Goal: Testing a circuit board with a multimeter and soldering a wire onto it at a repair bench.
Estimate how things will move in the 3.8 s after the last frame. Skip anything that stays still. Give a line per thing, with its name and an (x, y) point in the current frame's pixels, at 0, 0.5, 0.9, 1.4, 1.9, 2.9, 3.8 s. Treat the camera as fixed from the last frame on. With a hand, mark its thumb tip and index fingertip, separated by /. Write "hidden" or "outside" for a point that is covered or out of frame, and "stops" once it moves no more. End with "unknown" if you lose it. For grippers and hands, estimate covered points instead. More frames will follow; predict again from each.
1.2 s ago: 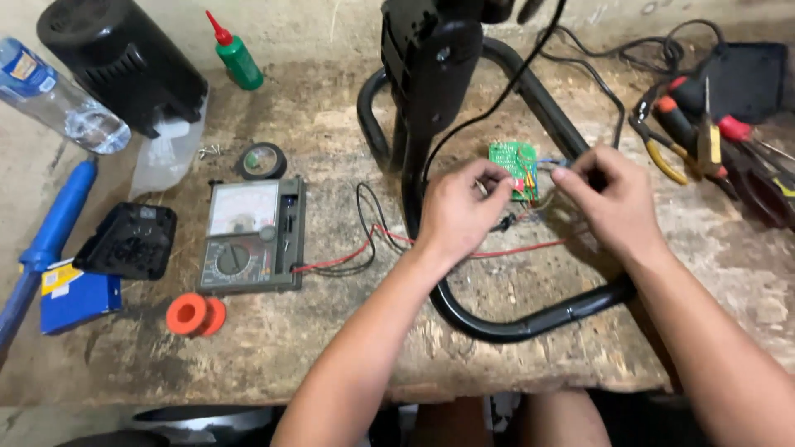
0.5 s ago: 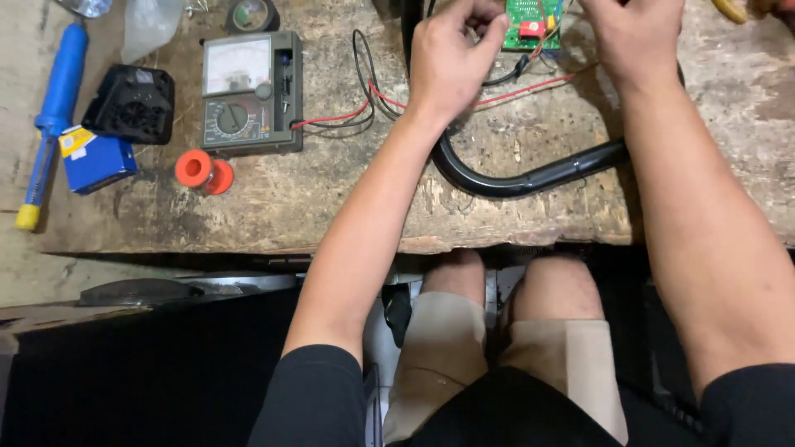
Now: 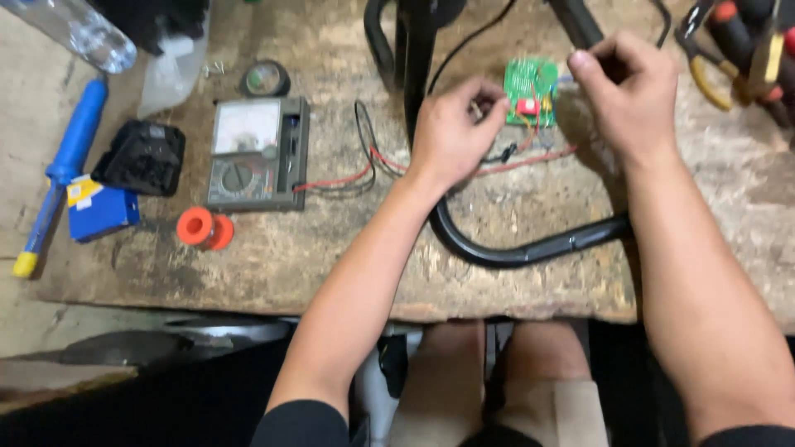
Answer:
green circuit board: (530, 92) (530, 92) (532, 85) (543, 77) (541, 67) (548, 70) (553, 41)
red multimeter probe: hidden hidden (596, 84) (614, 61) (599, 66) (702, 32) (686, 89)
black multimeter probe: (478, 110) (509, 74) (507, 77) (500, 60) (497, 61) (496, 156) (496, 156)
left hand: (506, 97)/(509, 98) (538, 77)/(534, 69) (526, 77)/(525, 67) (516, 53)/(514, 48) (517, 52)/(513, 47) (526, 98)/(517, 82) (533, 67)/(501, 37)
right hand: (579, 48)/(591, 69) (573, 61)/(567, 67) (569, 64)/(575, 72) (577, 50)/(588, 51) (586, 43)/(577, 59) (690, 8)/outside (776, 4)/outside

